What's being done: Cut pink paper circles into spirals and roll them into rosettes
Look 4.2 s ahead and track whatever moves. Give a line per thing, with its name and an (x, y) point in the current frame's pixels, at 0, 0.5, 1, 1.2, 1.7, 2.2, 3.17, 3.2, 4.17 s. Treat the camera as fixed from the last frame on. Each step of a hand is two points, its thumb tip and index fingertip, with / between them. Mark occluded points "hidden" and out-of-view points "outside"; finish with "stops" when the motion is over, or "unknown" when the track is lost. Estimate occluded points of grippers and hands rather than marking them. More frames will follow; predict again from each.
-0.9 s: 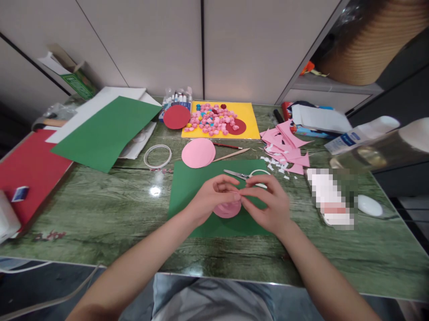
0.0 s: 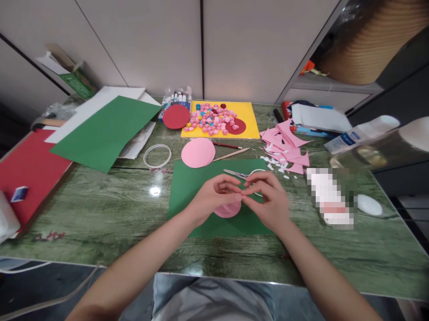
pink paper spiral rosette: (228, 206) (228, 206) (227, 205) (227, 205) (229, 205) (230, 194) (227, 199) stops
left hand: (243, 198)/(239, 186) (243, 198)/(239, 185) (241, 194)/(236, 182) (240, 192)/(235, 180) (244, 197)/(240, 185) (244, 194)/(239, 184) (238, 189)/(235, 179) stops
right hand: (241, 193)/(242, 195) (240, 194)/(240, 196) (240, 192)/(230, 190) (240, 190)/(227, 186) (241, 192)/(242, 195) (238, 190)/(241, 194) (237, 188)/(229, 185) (237, 188)/(230, 185) (237, 190)/(234, 188)

